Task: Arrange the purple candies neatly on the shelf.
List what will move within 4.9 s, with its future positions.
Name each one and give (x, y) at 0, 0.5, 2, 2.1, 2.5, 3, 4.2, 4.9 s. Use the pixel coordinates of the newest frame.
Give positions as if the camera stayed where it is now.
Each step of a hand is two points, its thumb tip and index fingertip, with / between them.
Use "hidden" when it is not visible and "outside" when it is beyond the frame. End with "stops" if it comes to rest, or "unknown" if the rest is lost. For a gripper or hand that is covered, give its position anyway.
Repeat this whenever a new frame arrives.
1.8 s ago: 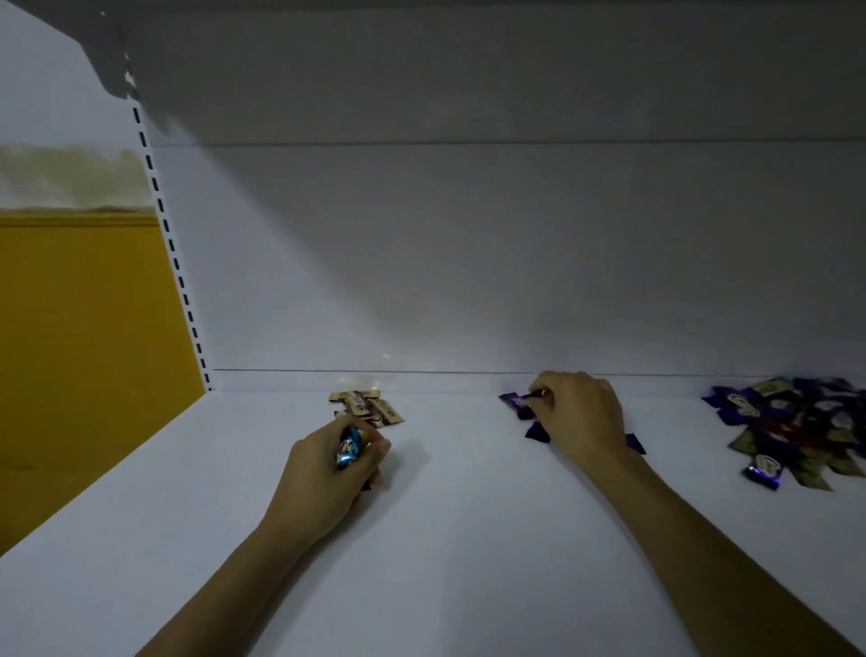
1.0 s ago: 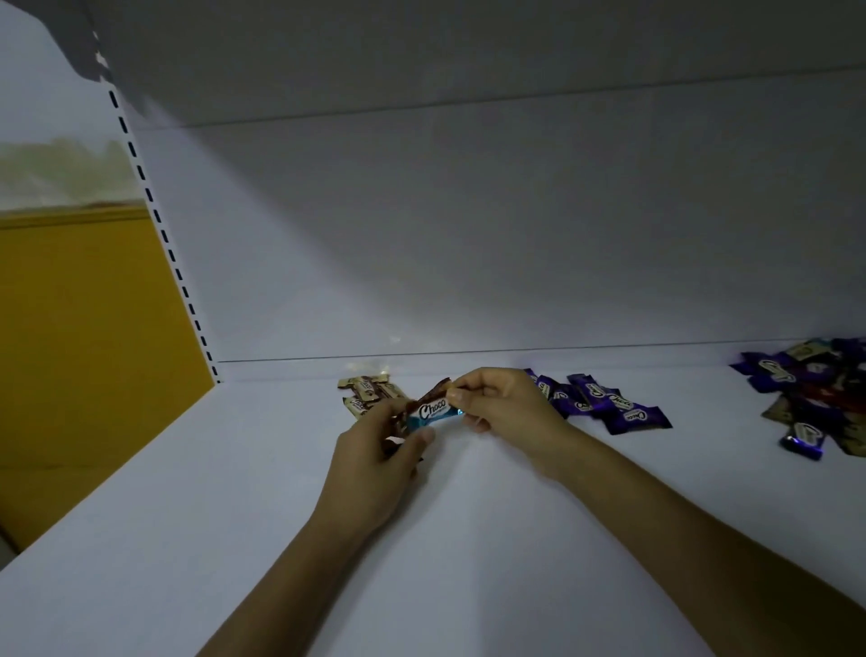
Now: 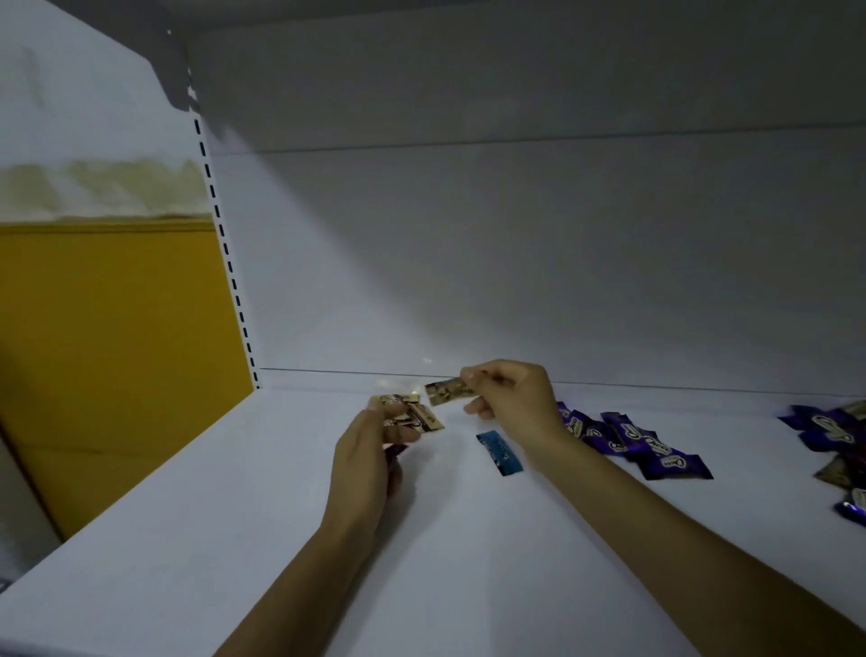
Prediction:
gold wrapped candy: (448, 390) (393, 416) hidden hidden hidden hidden hidden hidden
purple wrapped candy: (395, 451) (369, 461) hidden hidden hidden hidden hidden hidden
left hand: (374, 401)/(408, 412) (329, 409)/(373, 399) outside outside outside outside outside outside
right hand: (462, 374)/(459, 379) (385, 409)/(403, 440) outside outside outside outside outside outside

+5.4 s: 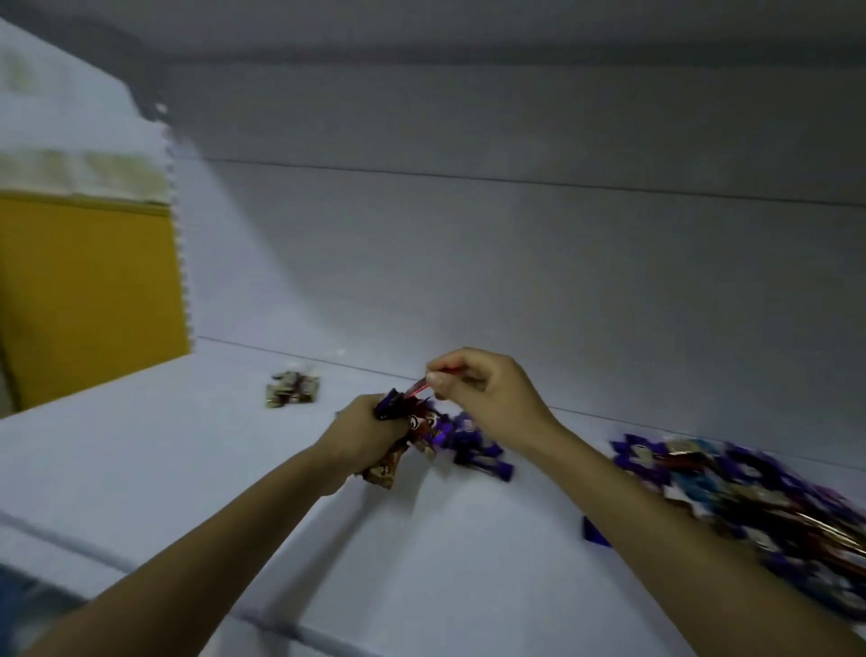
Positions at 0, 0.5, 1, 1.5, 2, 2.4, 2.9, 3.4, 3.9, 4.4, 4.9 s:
bunch of mixed candies: (403, 428) (250, 420) (201, 418) (368, 436) (375, 450) (377, 456) (369, 451) (338, 427) (250, 451) (231, 473) (166, 451)
red wrapped candy: (428, 381) (318, 385) (232, 432) stops
purple wrapped candy: (441, 431) (286, 411) (244, 410) (430, 391) (456, 420) hidden hidden hidden hidden hidden hidden
purple wrapped candy: hidden (224, 404) (185, 397) (356, 411) (365, 428) (396, 381) hidden hidden hidden hidden hidden
red wrapped candy: hidden hidden hidden hidden hidden (367, 430) (360, 424) (345, 391) (336, 429) (365, 511) (365, 511)
gold wrapped candy: hidden hidden hidden hidden hidden hidden hidden (373, 415) (323, 477) (323, 478) (242, 413)
left hand: (397, 426)/(411, 430) (245, 420)/(250, 430) (204, 409)/(211, 414) (371, 431)/(383, 439) (376, 439)/(385, 446) (374, 441)/(390, 447) (371, 437)/(385, 444) (340, 424)/(355, 415) (257, 433)/(271, 427) (230, 445)/(249, 439) (158, 429)/(172, 416)
right hand: (427, 376)/(423, 368) (333, 374)/(326, 395) (256, 375)/(249, 409) (451, 390)/(444, 405) (434, 415)/(441, 401) (401, 372)/(388, 362) (361, 446)/(368, 396) (366, 379)/(361, 371) (365, 414)/(366, 410) (312, 465)/(343, 475) (264, 400)/(251, 419)

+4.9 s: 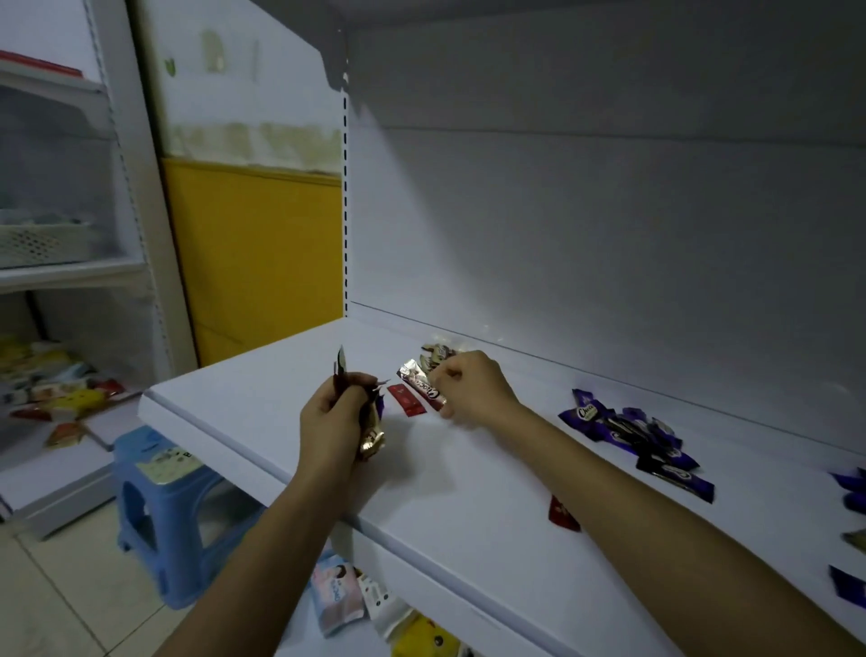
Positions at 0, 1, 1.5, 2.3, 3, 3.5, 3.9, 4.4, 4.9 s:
bunch of mixed candies: (367, 413) (389, 431) (367, 422) (389, 422) (401, 426) (405, 423) (403, 434) (401, 416) (400, 429)
red wrapped candy: (563, 513) (563, 513) (512, 479) hidden hidden (414, 407) stops
gold wrapped candy: hidden hidden hidden hidden (411, 378) (441, 364) hidden hidden hidden
gold wrapped candy: hidden hidden hidden (375, 388) (391, 397) (398, 398) (392, 405) (457, 326) hidden
left hand: (358, 391)/(374, 381) (385, 403)/(409, 400) (348, 392)/(364, 378) (395, 393)/(420, 387) (401, 406)/(416, 395) (400, 403)/(408, 385) (401, 407)/(419, 400) (390, 397)/(401, 368) (401, 394)/(377, 350)
right hand: (440, 374)/(431, 391) (514, 419)/(508, 421) (505, 475)/(506, 469) (387, 384)/(384, 360) (413, 368)/(401, 383) (450, 357)/(449, 371) (377, 380)/(400, 396) (476, 320)/(475, 318) (396, 369)/(399, 393)

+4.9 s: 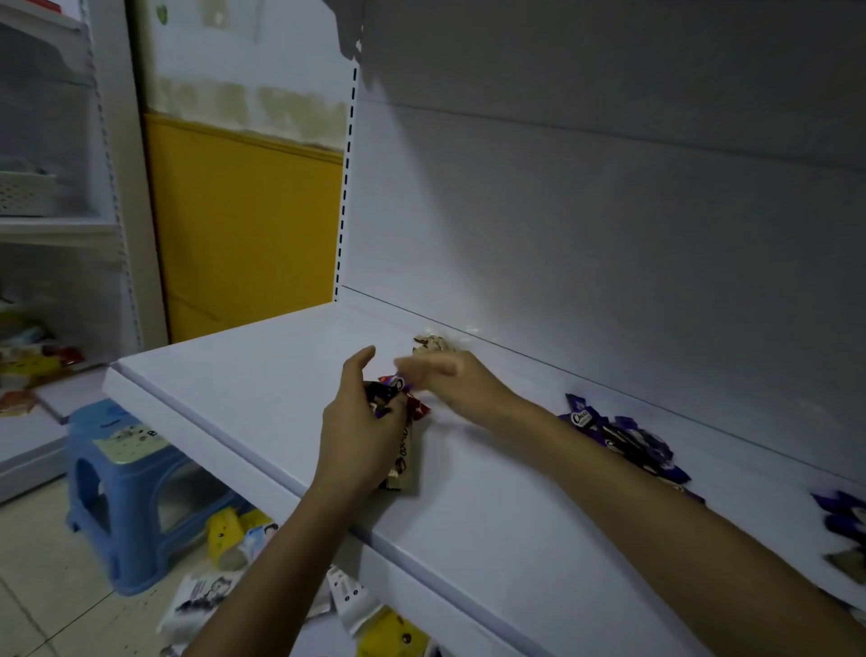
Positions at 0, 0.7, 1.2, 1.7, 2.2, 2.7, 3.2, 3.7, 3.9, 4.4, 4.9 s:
bunch of mixed candies: (395, 424) (567, 431) (572, 413) (558, 406) (349, 361) (340, 358) (341, 363) (338, 369) (332, 368) (384, 374) (433, 380)
purple wrapped candy: (394, 385) (631, 436) hidden hidden hidden hidden hidden hidden hidden hidden hidden
gold wrapped candy: hidden hidden (597, 450) (613, 421) (454, 327) hidden hidden hidden hidden hidden hidden
gold wrapped candy: hidden hidden (560, 389) (545, 394) (349, 354) (347, 345) (443, 305) (456, 319) (427, 346) hidden hidden
purple wrapped candy: hidden hidden hidden hidden hidden hidden (346, 351) (340, 353) (335, 351) (394, 367) (561, 396)
left hand: (399, 388)/(376, 339) (565, 398)/(572, 406) (582, 391)/(584, 399) (574, 409)/(570, 397) (366, 364)/(354, 345) (362, 355)/(348, 333) (355, 350)/(342, 336) (354, 355)/(348, 346) (345, 356)/(339, 347) (391, 375)/(396, 339) (452, 387)/(452, 369)
right hand: (395, 360)/(395, 386) (624, 434)/(623, 436) (589, 431)/(588, 426) (610, 406)/(614, 420) (457, 325)/(460, 325) (351, 359)/(368, 349) (432, 320)/(451, 335) (457, 307)/(460, 313) (433, 338)/(433, 344) (378, 352)/(377, 362) (554, 384)/(553, 389)

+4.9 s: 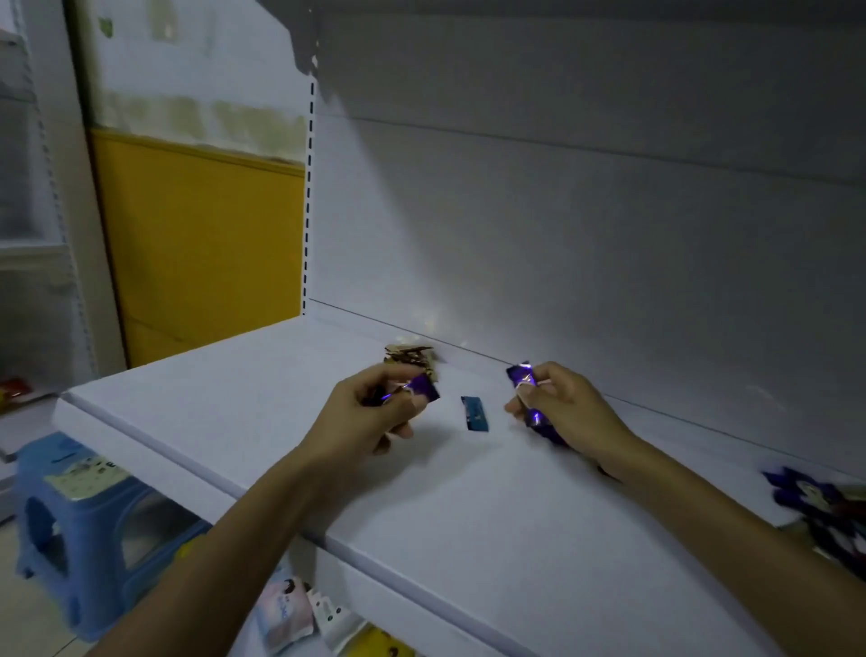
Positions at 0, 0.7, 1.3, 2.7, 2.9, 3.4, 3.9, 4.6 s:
bunch of mixed candies: (403, 390) (522, 422) (493, 430) hidden hidden hidden hidden hidden
purple wrapped candy: (410, 389) (546, 418) (573, 421) hidden hidden hidden hidden hidden
gold wrapped candy: hidden hidden (506, 441) (401, 348) hidden hidden hidden hidden
purple wrapped candy: hidden hidden (486, 429) (316, 396) (325, 397) (519, 370) hidden hidden
left hand: (423, 396)/(421, 378) (537, 417)/(542, 411) (499, 393)/(524, 399) (307, 348)/(358, 354) (311, 342)/(369, 355) (482, 478)/(472, 403) (682, 522)/(667, 467) outside
right hand: (523, 386)/(521, 390) (545, 418)/(541, 414) (569, 385)/(566, 413) (397, 333)/(398, 337) (322, 412)/(322, 370) (511, 385)/(525, 377) (658, 422)/(648, 419) outside

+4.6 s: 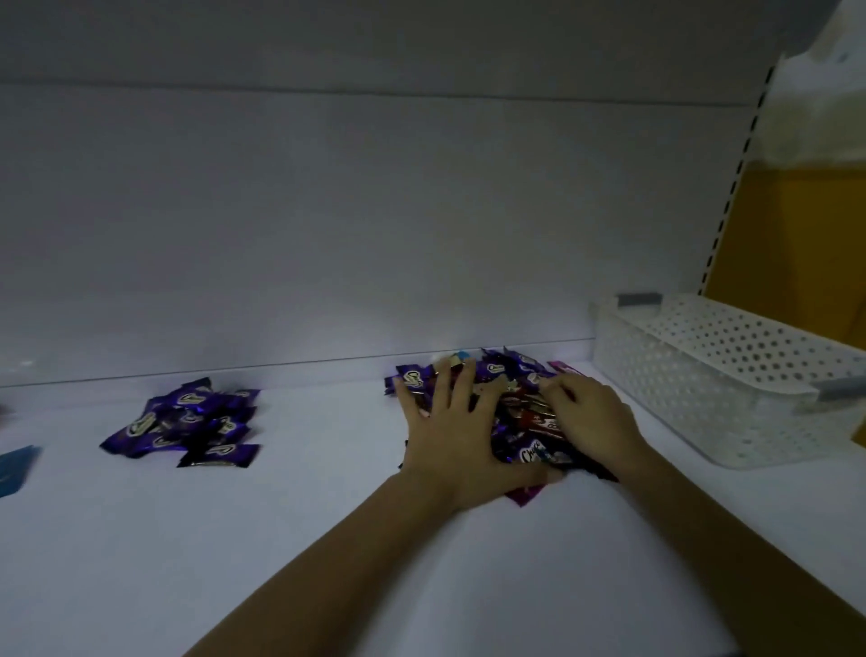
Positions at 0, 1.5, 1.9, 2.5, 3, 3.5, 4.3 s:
bunch of mixed candies: hidden (468, 329) (423, 331) (57, 424) outside outside outside
left hand: (553, 468)/(507, 372) (474, 334)/(462, 319) (429, 324)/(430, 305) (56, 398)/(47, 379) outside outside outside
right hand: (544, 375)/(538, 392) (543, 383)/(532, 378) (486, 356)/(482, 359) (89, 464)/(85, 417) outside outside outside

